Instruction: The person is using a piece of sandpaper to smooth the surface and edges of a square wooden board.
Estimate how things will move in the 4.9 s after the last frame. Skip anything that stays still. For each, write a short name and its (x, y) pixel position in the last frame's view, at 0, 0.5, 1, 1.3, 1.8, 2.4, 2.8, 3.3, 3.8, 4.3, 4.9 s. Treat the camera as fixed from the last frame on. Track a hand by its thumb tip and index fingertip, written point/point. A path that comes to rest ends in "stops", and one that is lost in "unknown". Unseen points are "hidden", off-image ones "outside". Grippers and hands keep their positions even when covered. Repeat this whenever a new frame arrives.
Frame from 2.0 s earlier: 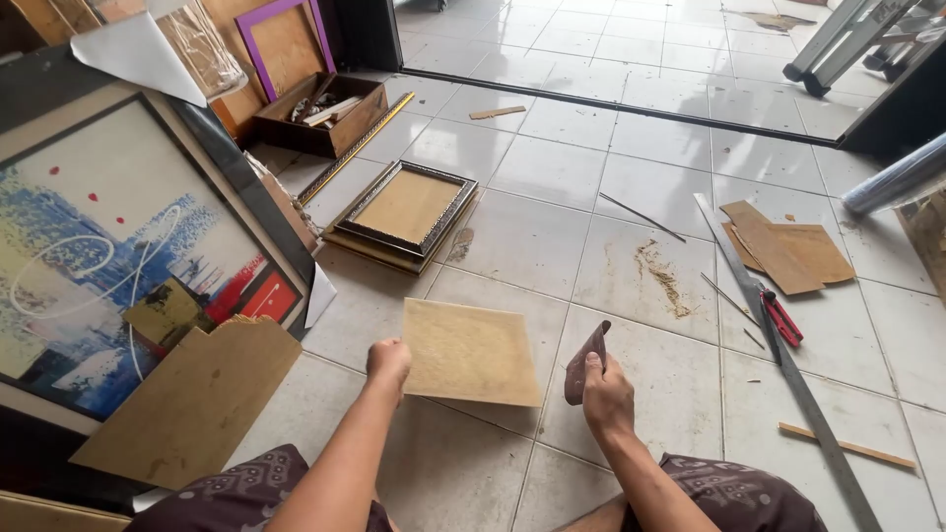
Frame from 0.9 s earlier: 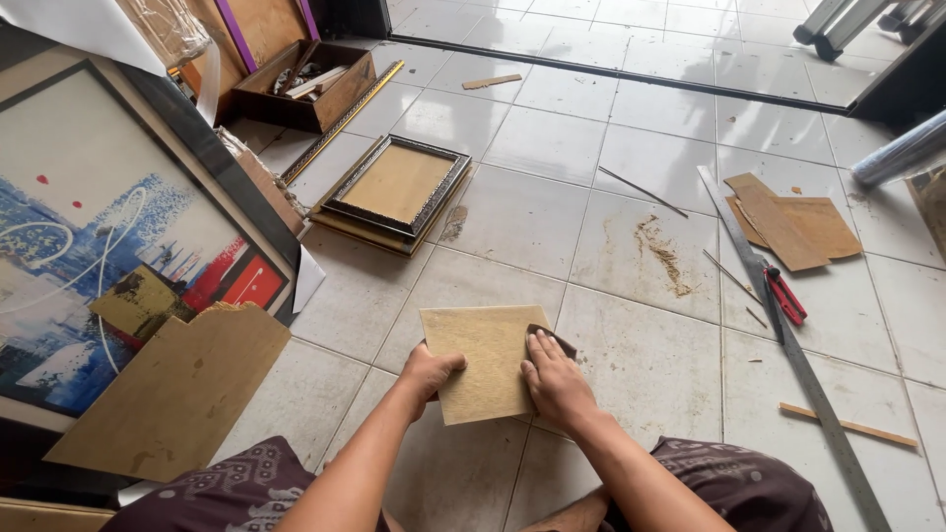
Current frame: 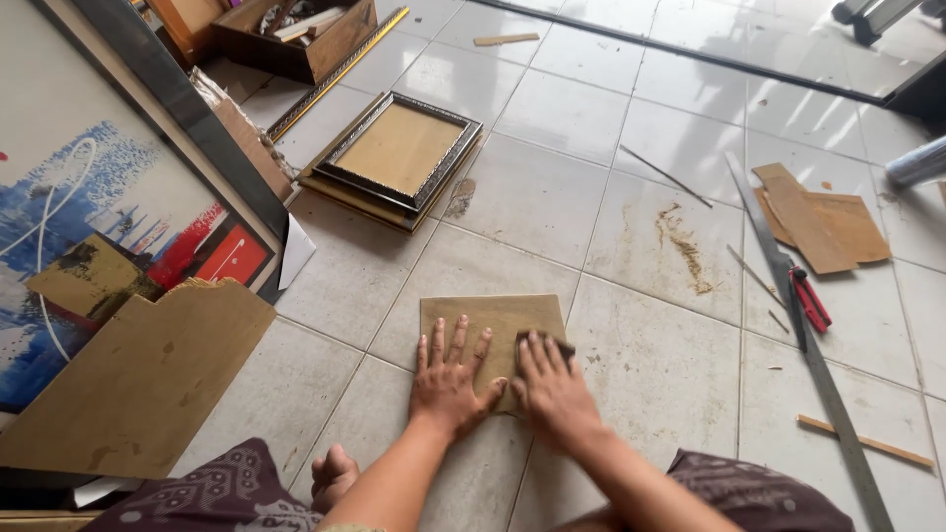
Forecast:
square wooden board: (492, 352) (476, 337) (480, 332) (480, 338) (484, 335) (480, 339) (482, 335) (485, 339) stops
dark folded sandpaper: (545, 350) (532, 304) (533, 285) (542, 327) (538, 277) (564, 352) (554, 295) (552, 315) (564, 342) (559, 291) (566, 378)
left hand: (504, 381)/(490, 328) (508, 389)/(473, 318) (508, 388)/(476, 316) (511, 391)/(476, 321) (509, 389)/(476, 319) (510, 396)/(479, 322) (510, 389)/(476, 319) (510, 395)/(481, 322) stops
right hand: (512, 381)/(522, 342) (501, 328)/(511, 297) (501, 306)/(513, 277) (513, 352)/(518, 319) (509, 295)/(517, 267) (538, 377)/(542, 345) (528, 317)/(532, 288) (531, 339)/(532, 308) (540, 372)/(541, 338) (535, 311)/(539, 285) (543, 409)/(542, 375)

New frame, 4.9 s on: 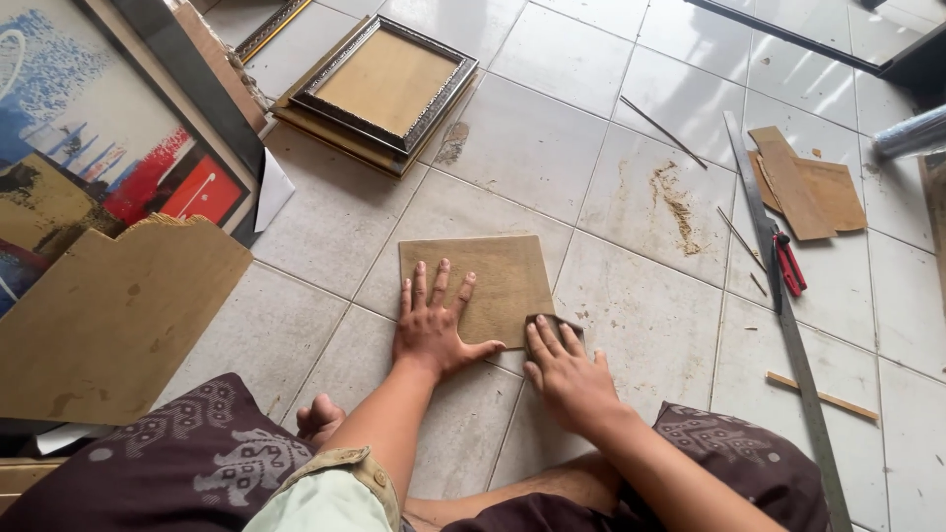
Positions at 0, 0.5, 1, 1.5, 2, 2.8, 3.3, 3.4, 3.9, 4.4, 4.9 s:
dark folded sandpaper: (554, 332) (538, 262) (548, 261) (537, 331) (512, 233) (494, 224) (514, 325) (504, 288) (508, 290) (503, 227) (532, 327)
left hand: (499, 349)/(471, 276) (499, 347)/(470, 273) (497, 347)/(469, 272) (480, 354)/(454, 276) (480, 346)/(452, 272) (482, 343)/(451, 271) (482, 348)/(453, 273) (479, 347)/(452, 272) (482, 345)/(451, 271) (480, 345)/(451, 271) (487, 338)/(455, 268)
right hand: (530, 362)/(529, 329) (510, 285)/(512, 257) (522, 283)/(527, 252) (510, 361)/(512, 327) (488, 254)/(490, 227) (469, 246)/(473, 219) (489, 357)/(489, 324) (481, 316)/(482, 284) (485, 320)/(484, 287) (480, 243)/(481, 220) (508, 363)/(507, 322)

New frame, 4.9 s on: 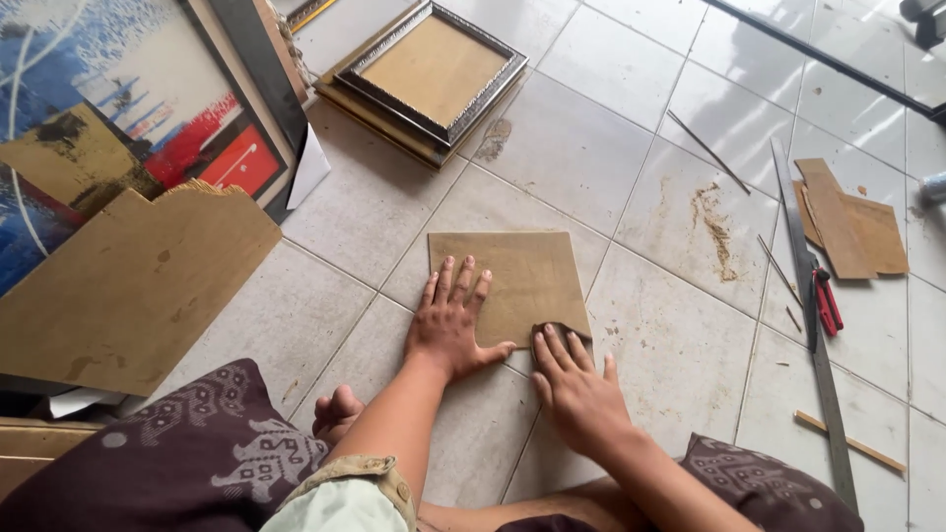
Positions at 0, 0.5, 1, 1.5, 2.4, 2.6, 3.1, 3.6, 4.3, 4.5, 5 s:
square wooden board: (507, 288) (505, 289) (508, 290) (507, 290) (501, 283) (530, 309) (538, 315) (536, 315) (539, 322) (537, 318) (531, 301)
dark folded sandpaper: (562, 341) (550, 240) (582, 292) (588, 303) (564, 262) (578, 355) (584, 243) (559, 344) (560, 367) (555, 338) (545, 280)
left hand: (512, 347)/(487, 271) (510, 350)/(484, 274) (514, 355)/(492, 277) (512, 353)/(490, 277) (511, 348)/(495, 279) (525, 370)/(517, 300) (533, 378)/(527, 307) (516, 343)/(494, 287) (510, 380)/(491, 285) (510, 377)/(489, 281) (503, 361)/(481, 275)
right hand: (535, 376)/(536, 333) (522, 261)/(525, 232) (552, 315)/(561, 284) (563, 330)/(563, 295) (536, 293)/(535, 260) (558, 388)/(552, 353) (556, 262)/(563, 234) (532, 373)/(534, 338) (537, 401)/(537, 363) (525, 364)/(530, 329) (515, 303)/(523, 271)

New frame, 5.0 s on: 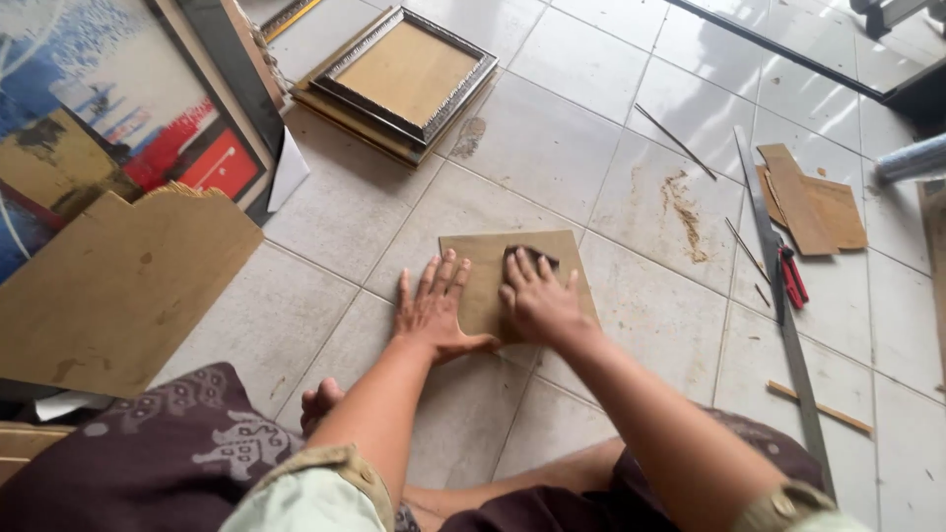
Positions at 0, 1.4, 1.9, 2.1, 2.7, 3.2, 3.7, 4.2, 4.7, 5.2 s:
dark folded sandpaper: (531, 265) (548, 263) (591, 336) (608, 306) (508, 233) (517, 308) (503, 303) (483, 228) (515, 336) (496, 270)
left hand: (493, 343)/(468, 262) (493, 348)/(467, 268) (496, 352)/(469, 269) (484, 355)/(469, 271) (484, 355)/(469, 268) (483, 352)/(454, 262) (475, 347)/(451, 269) (482, 349)/(456, 270) (485, 356)/(450, 266) (473, 352)/(455, 273)
right hand: (503, 287)/(509, 258) (523, 283)/(527, 254) (569, 363)/(568, 329) (575, 321)/(587, 296) (484, 257)/(486, 228) (494, 337)/(493, 305) (482, 330)/(478, 299) (462, 247)/(463, 223) (496, 368)/(492, 331) (474, 298)/(472, 268)

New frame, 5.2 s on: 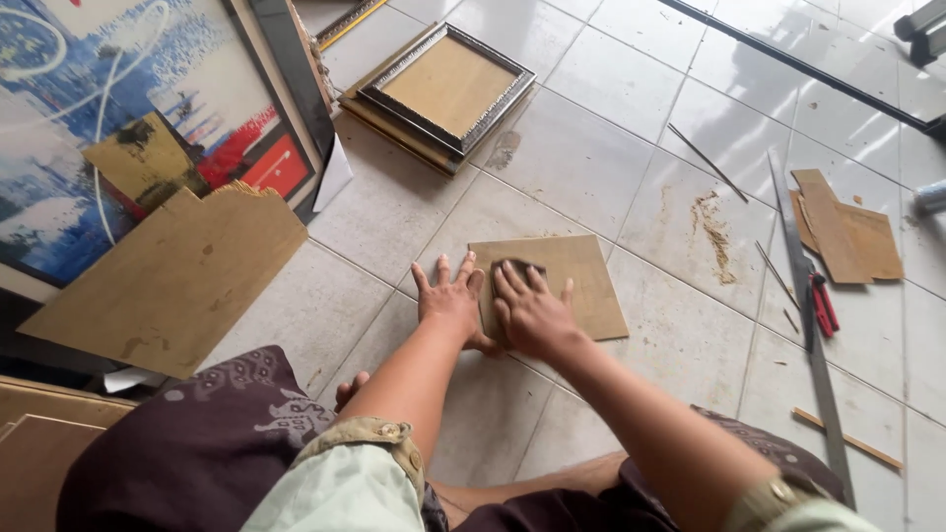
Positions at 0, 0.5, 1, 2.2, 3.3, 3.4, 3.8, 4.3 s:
square wooden board: (547, 291) (547, 291) (548, 290) (442, 268) (476, 280) (482, 286) (499, 295) (500, 295)
dark folded sandpaper: (519, 276) (521, 268) (552, 349) (622, 296) (545, 264) (559, 308) (564, 280) (571, 337)
left hand: (492, 354)/(478, 277) (494, 356)/(478, 280) (508, 355)/(481, 269) (498, 313)/(463, 269) (524, 321)/(507, 272) (527, 332)/(512, 283) (534, 347)/(530, 295) (537, 348)/(519, 285)
right hand: (497, 302)/(495, 273) (499, 291)/(498, 261) (535, 386)/(528, 344) (614, 311)/(609, 297) (525, 290)/(533, 257) (537, 334)/(542, 298) (541, 298)/(550, 272) (546, 359)/(557, 329)

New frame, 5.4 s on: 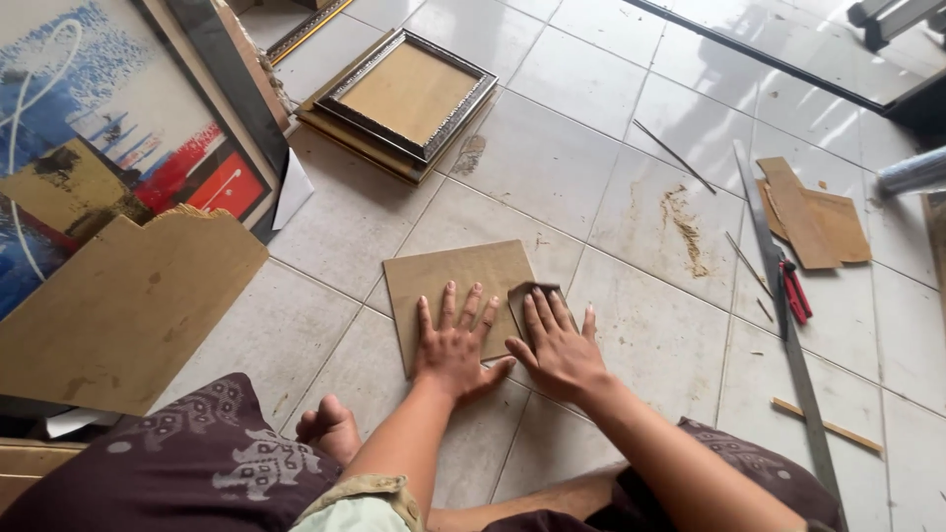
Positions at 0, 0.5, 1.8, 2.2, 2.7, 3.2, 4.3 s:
dark folded sandpaper: (537, 304) (518, 273) (521, 341) (485, 238) (540, 350) (526, 255) (550, 298)
left hand: (509, 365)/(495, 301) (508, 361)/(493, 298) (485, 339)/(462, 293) (481, 335)/(462, 291) (485, 339)/(471, 290) (487, 336)/(468, 293) (489, 332)/(470, 291)
right hand: (506, 336)/(526, 301) (488, 307)/(508, 271) (491, 379)/(509, 338) (457, 264)/(477, 235) (511, 386)/(533, 342) (497, 280)/(514, 250) (517, 330)/(538, 295)

